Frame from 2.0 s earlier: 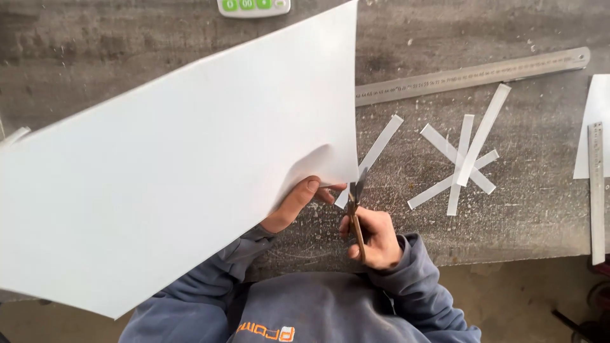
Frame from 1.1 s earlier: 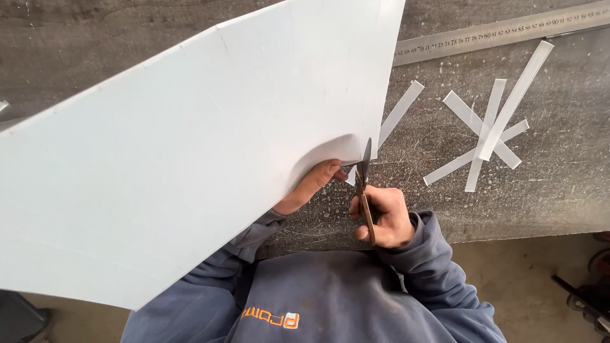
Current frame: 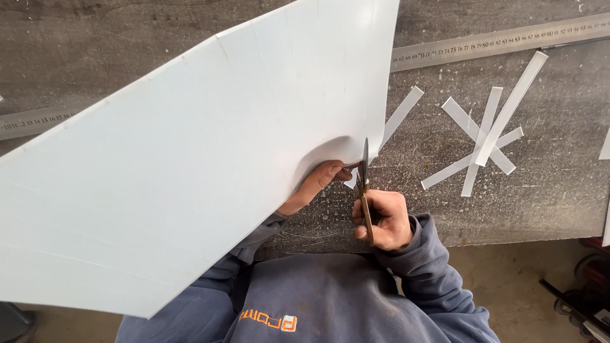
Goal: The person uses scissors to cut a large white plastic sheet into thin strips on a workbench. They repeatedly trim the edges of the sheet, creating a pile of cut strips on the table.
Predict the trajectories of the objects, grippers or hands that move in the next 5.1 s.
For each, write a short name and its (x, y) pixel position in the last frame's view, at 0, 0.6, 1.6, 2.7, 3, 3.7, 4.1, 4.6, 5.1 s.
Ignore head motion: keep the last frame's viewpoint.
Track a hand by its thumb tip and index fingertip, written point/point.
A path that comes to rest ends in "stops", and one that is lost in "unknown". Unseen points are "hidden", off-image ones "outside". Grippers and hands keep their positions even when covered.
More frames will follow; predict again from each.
large white plastic sheet: (200, 157) (189, 145) (205, 136) (216, 143) (218, 142) (235, 155) (251, 150) (263, 162) (263, 163)
brass-handled scissors: (362, 186) (360, 182) (365, 179) (379, 173) (378, 173) (385, 171) (391, 170) (394, 164) (394, 164)
left hand: (334, 167)/(330, 134) (330, 166)/(334, 138) (338, 176)/(349, 163) (349, 194)/(357, 183) (353, 194)/(362, 182) (352, 206)/(357, 193) (353, 211)/(359, 207) (358, 221)/(363, 218) (355, 219)/(361, 215)
right hand: (354, 233)/(360, 214) (352, 234)/(359, 218) (351, 225)/(359, 215) (368, 220)/(354, 196) (364, 220)/(355, 196) (371, 220)/(355, 192) (379, 221)/(360, 189) (387, 212)/(364, 185) (382, 209)/(365, 191)

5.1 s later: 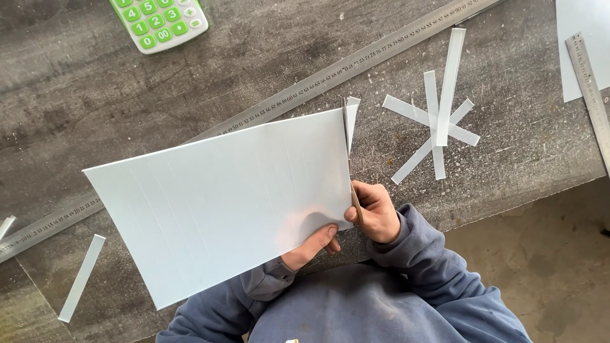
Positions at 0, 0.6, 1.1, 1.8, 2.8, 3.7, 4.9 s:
large white plastic sheet: (231, 202) (151, 203) (154, 198) (162, 199) (169, 198) (203, 194) (208, 207)
brass-handled scissors: (349, 165) (324, 186) (315, 202) (316, 201) (319, 199) (331, 191) (331, 188)
left hand: (333, 227)/(339, 220) (293, 200)/(305, 187) (294, 192)/(303, 181) (295, 190)/(300, 179) (299, 191)/(310, 182) (323, 208)/(330, 204) (331, 224)/(335, 222)
right hand: (347, 212)/(334, 198) (330, 240)/(332, 215) (323, 253)/(322, 226) (320, 250)/(322, 225) (324, 251)/(329, 228) (329, 248)/(319, 222) (330, 241)/(308, 208)

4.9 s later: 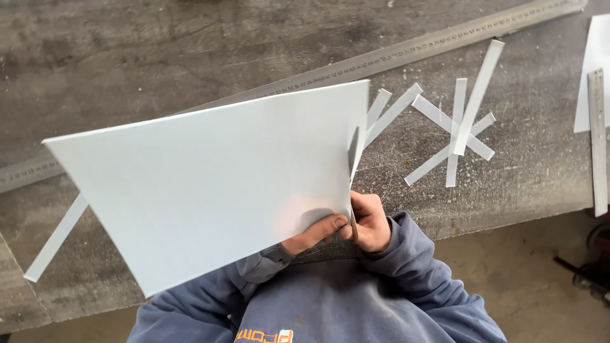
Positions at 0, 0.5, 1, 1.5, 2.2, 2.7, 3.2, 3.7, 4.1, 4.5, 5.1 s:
large white plastic sheet: (219, 181) (217, 181) (238, 189) (243, 186) (133, 191) (145, 178) (222, 192) (201, 155) (125, 154) (139, 157) (158, 164)
brass-handled scissors: (351, 183) (349, 176) (365, 168) (360, 169) (391, 152) (485, 117) (377, 130) (384, 129) (319, 186) stops
thin translucent plastic strip: (375, 112) (375, 112) (375, 112) (375, 112) (375, 112) (428, 117) (429, 123) stops
thin white plastic strip: (389, 117) (389, 117) (389, 117) (389, 117) (389, 117) (435, 118) (446, 111) stops
thin white plastic strip: hidden hidden hidden hidden (413, 118) (437, 127) (441, 119) stops
left hand: (343, 218)/(346, 217) (342, 217)/(346, 218) (350, 231)/(351, 227) (348, 231)/(351, 223) (271, 196)/(281, 200) (267, 188)/(272, 188) (338, 205)/(343, 182) (315, 188)/(316, 185) (274, 174)/(285, 171) (290, 169)/(291, 162) (300, 170)/(304, 161)
right hand: (344, 235)/(322, 199) (342, 231)/(331, 210) (369, 220)/(338, 186) (354, 218)/(340, 199) (381, 211)/(332, 169) (460, 135)/(436, 105) (339, 182)/(336, 163) (359, 189)/(345, 162) (326, 249)/(320, 211) (325, 247)/(319, 211) (324, 243)/(320, 210)

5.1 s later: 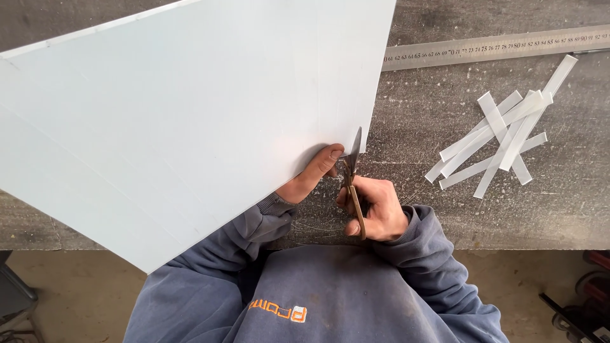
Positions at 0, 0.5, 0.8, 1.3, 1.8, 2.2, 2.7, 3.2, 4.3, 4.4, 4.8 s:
large white plastic sheet: (200, 119) (204, 128) (200, 133) (198, 124) (200, 132) (193, 128) (210, 127) (219, 125) (237, 143) (238, 145) (249, 150)
brass-handled scissors: (350, 175) (355, 179) (355, 176) (354, 174) (352, 178) (352, 178) (357, 175) (359, 170) (368, 165) (366, 166) (373, 160)
left hand: (336, 156)/(340, 149) (339, 158)/(342, 149) (338, 157)/(343, 147) (336, 152)/(343, 142) (335, 162)/(339, 149) (333, 161)/(338, 149) (342, 169)/(345, 169) (347, 176)/(349, 175) (350, 191)/(353, 188) (349, 190)/(352, 186) (352, 196)/(355, 191)
right hand: (349, 231)/(345, 200) (349, 232)/(351, 206) (349, 232)/(351, 206) (347, 232)/(351, 207) (344, 235)/(351, 213) (341, 232)/(350, 212) (346, 231)/(352, 211) (347, 226)/(354, 207) (362, 221)/(343, 191) (358, 220)/(343, 194) (368, 214)/(348, 195)

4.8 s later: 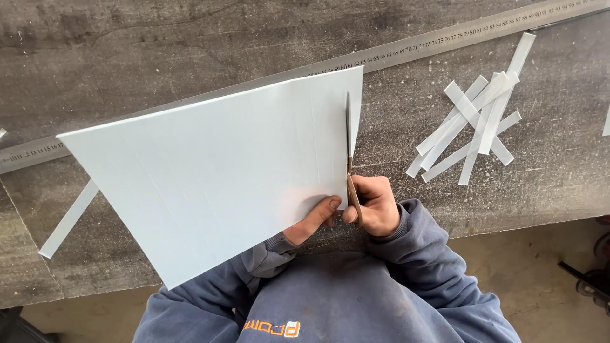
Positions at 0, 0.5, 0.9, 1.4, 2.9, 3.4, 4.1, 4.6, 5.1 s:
large white plastic sheet: (227, 170) (233, 178) (240, 183) (241, 178) (273, 128) (170, 117) (181, 125) (189, 126) (187, 139)
brass-handled scissors: (349, 162) (354, 154) (356, 159) (359, 158) (414, 124) (371, 154) (344, 172) (349, 176) (350, 172)
left hand: (337, 199)/(341, 193) (342, 207)/(345, 200) (344, 209)/(347, 203) (342, 213)/(348, 208) (347, 196)/(349, 179) (303, 160)/(315, 156) (313, 158)/(324, 152) (317, 163)/(326, 152) (315, 160)/(325, 146)
right hand: (350, 218)/(332, 199) (352, 210)/(336, 189) (354, 213)/(340, 197) (359, 210)/(340, 192) (369, 170)/(373, 163) (372, 211)/(359, 188) (346, 227)/(343, 197) (348, 231)/(348, 201) (349, 230)/(352, 203)

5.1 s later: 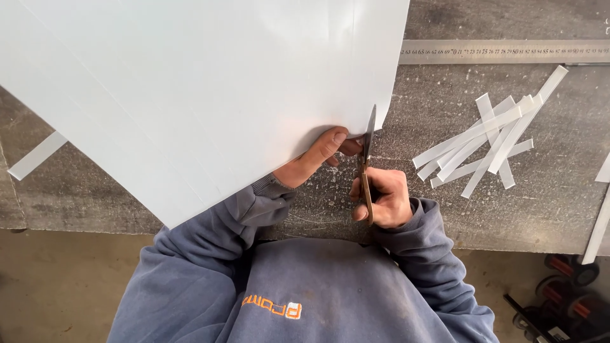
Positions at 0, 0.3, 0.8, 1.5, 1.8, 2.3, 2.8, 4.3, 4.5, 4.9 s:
large white plastic sheet: (210, 86) (211, 86) (202, 87) (218, 82) (253, 85) (262, 87) (276, 105) (284, 138) (281, 136) (246, 101)
brass-handled scissors: (364, 161) (363, 161) (363, 163) (364, 157) (377, 151) (378, 150) (387, 147) (391, 146) (385, 146) (382, 171)
left hand: (337, 139)/(346, 131) (336, 137)/(347, 128) (337, 135)/(349, 132) (340, 148)/(349, 146) (346, 159)/(355, 158) (352, 164)/(359, 164) (357, 176)/(359, 174) (352, 200)/(354, 195) (349, 198)/(352, 196) (305, 167)/(309, 164)
right hand: (354, 217)/(357, 194) (353, 217)/(357, 195) (350, 218)/(356, 198) (350, 209)/(355, 194) (366, 207)/(357, 186) (362, 203)/(357, 190) (378, 201)/(356, 176) (383, 190)/(361, 170) (376, 191)/(360, 179) (378, 217)/(367, 209)

